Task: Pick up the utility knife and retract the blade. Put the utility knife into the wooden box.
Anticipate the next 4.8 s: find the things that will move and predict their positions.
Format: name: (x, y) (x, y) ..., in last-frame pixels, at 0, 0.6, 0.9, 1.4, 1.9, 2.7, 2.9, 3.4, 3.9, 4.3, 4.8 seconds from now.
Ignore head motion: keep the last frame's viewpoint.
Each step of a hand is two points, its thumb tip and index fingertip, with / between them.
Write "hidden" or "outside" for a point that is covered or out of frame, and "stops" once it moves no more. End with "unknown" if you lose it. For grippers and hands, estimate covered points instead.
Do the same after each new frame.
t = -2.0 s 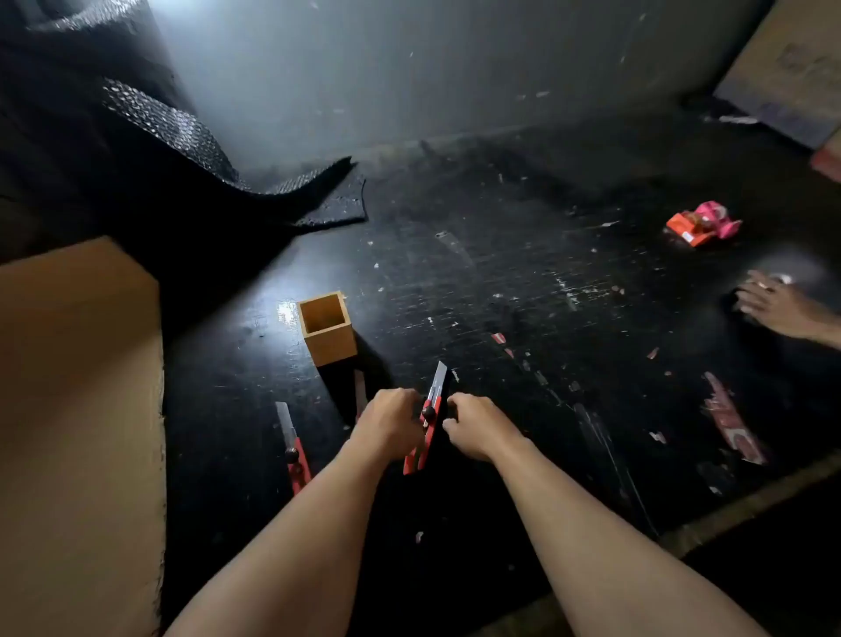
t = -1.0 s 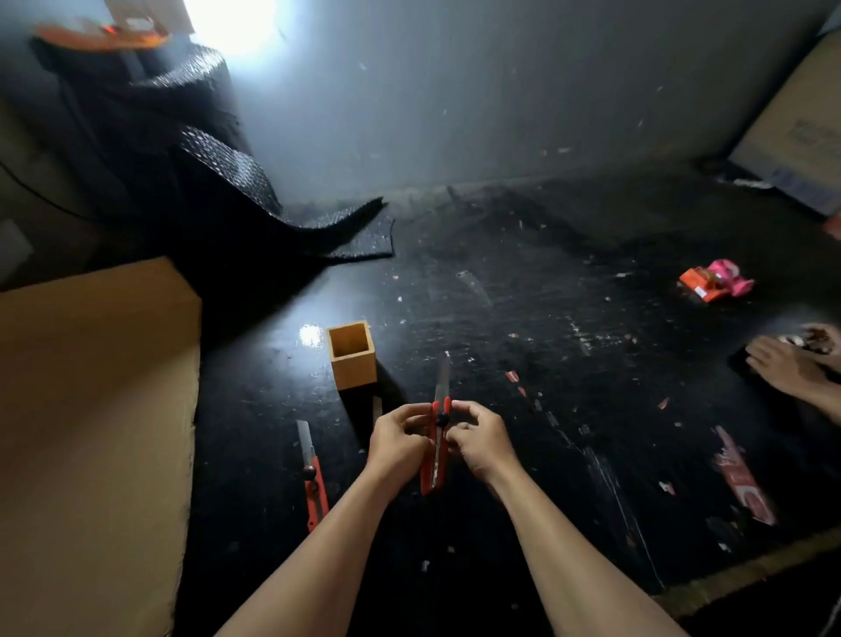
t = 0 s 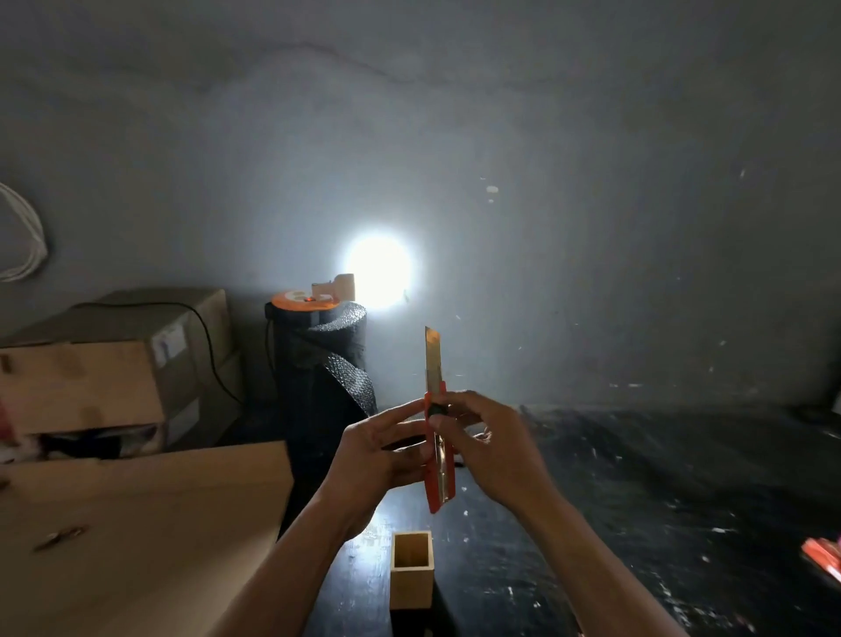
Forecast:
red utility knife: (438, 427) (435, 392) (440, 388) (441, 385) (439, 387) (426, 456) (421, 469) (413, 518) (414, 536) stops
left hand: (427, 454)/(432, 406) (426, 402)/(430, 363) (431, 399)/(434, 359) (434, 393)/(434, 356) (433, 394)/(433, 357) (416, 468)/(421, 436) (387, 506)/(390, 480) (425, 578)/(384, 523) (410, 576)/(390, 524) (406, 580)/(388, 529) (393, 628)/(391, 600)
right hand: (437, 412)/(433, 401) (438, 411)/(430, 402) (440, 415)/(433, 405) (435, 416)/(444, 394) (439, 424)/(434, 405) (424, 424)/(423, 389) (425, 448)/(423, 414) (420, 509)/(413, 483) (420, 524)/(413, 501) (423, 519)/(421, 499) (440, 593)/(438, 580)

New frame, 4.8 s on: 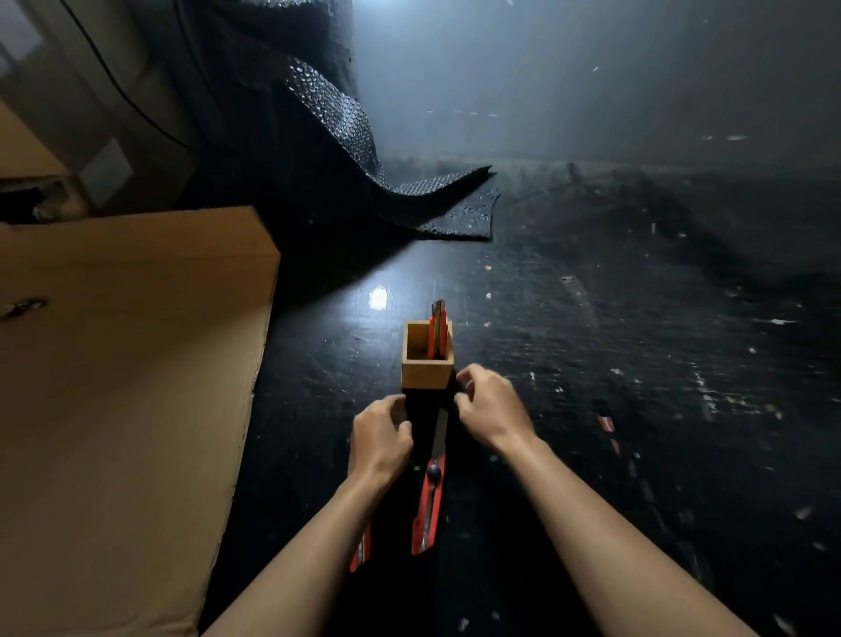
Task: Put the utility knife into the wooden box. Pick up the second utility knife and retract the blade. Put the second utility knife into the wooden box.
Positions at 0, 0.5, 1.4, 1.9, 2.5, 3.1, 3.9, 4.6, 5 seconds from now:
red utility knife: (431, 483) (434, 490) (475, 330) (493, 182) (500, 142) (517, 101) (485, 217) (431, 304) (418, 323)
left hand: (407, 422)/(404, 394) (437, 508)/(440, 489) (452, 394)/(469, 324) (457, 254)/(475, 165) (477, 206)/(492, 89) (505, 157)/(499, 39) (459, 261)/(476, 183) (435, 367)/(395, 311) (438, 362)/(402, 319)
right hand: (461, 394)/(459, 379) (447, 500)/(435, 477) (482, 343)/(492, 294) (493, 174)/(488, 155) (501, 229)/(498, 192) (518, 211)/(523, 137) (507, 156)/(564, 24) (443, 277)/(431, 250) (420, 301)/(413, 284)

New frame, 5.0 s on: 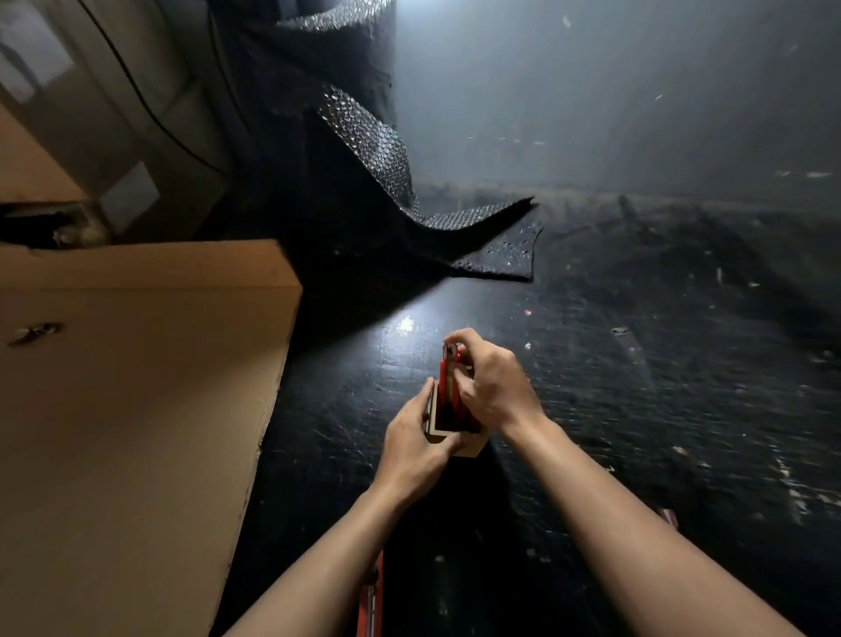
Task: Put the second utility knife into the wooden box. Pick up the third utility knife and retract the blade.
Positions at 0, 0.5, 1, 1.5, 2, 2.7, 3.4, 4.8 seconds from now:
red utility knife: (449, 384) (470, 399) (475, 410) stops
red utility knife: (372, 596) (372, 596) (372, 596) outside (386, 600) (838, 475) (750, 483) hidden
left hand: (472, 437)/(431, 377) (456, 452)/(419, 398) (360, 585)/(360, 550) outside/(372, 615) (382, 594)/(392, 530) (579, 434)/(609, 340) (541, 399)/(571, 284) (574, 366)/(605, 222)
right hand: (454, 364)/(447, 344) (471, 369)/(464, 353) (406, 576)/(401, 548) outside/(363, 634) (409, 599)/(414, 544) (692, 353)/(696, 287) (609, 471)/(608, 407) (687, 447)/(669, 421)

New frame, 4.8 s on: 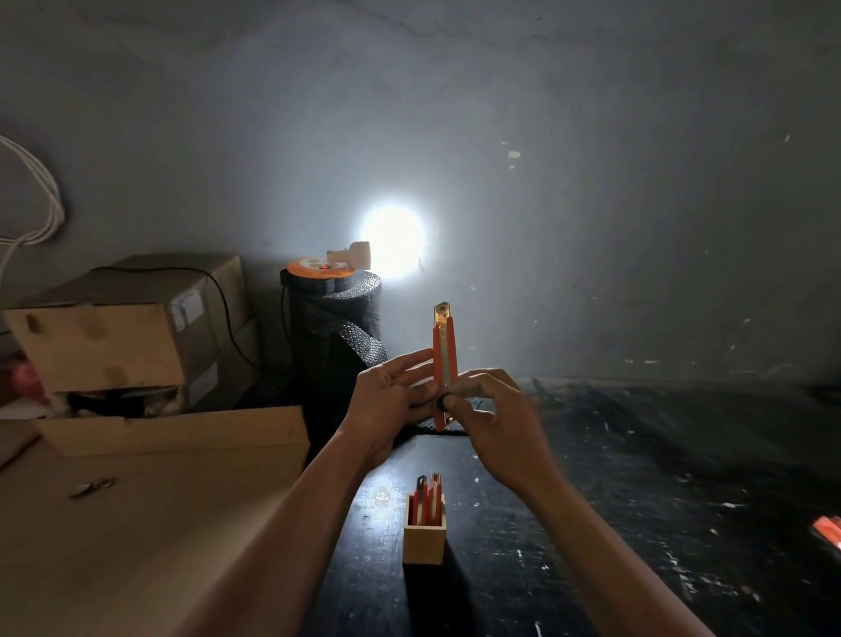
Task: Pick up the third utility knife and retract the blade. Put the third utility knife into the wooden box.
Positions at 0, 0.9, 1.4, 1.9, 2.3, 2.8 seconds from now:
red utility knife: (444, 365) (436, 376) (439, 376) (441, 392) (436, 422) (427, 460)
left hand: (434, 387)/(438, 356) (428, 394)/(436, 366) (431, 396)/(438, 367) (425, 411)/(434, 383) (431, 455)/(433, 415) (420, 499)/(425, 461)
right hand: (451, 393)/(449, 390) (443, 402)/(439, 398) (448, 402)/(443, 398) (435, 414)/(453, 362) (435, 444)/(448, 395) (426, 453)/(428, 454)

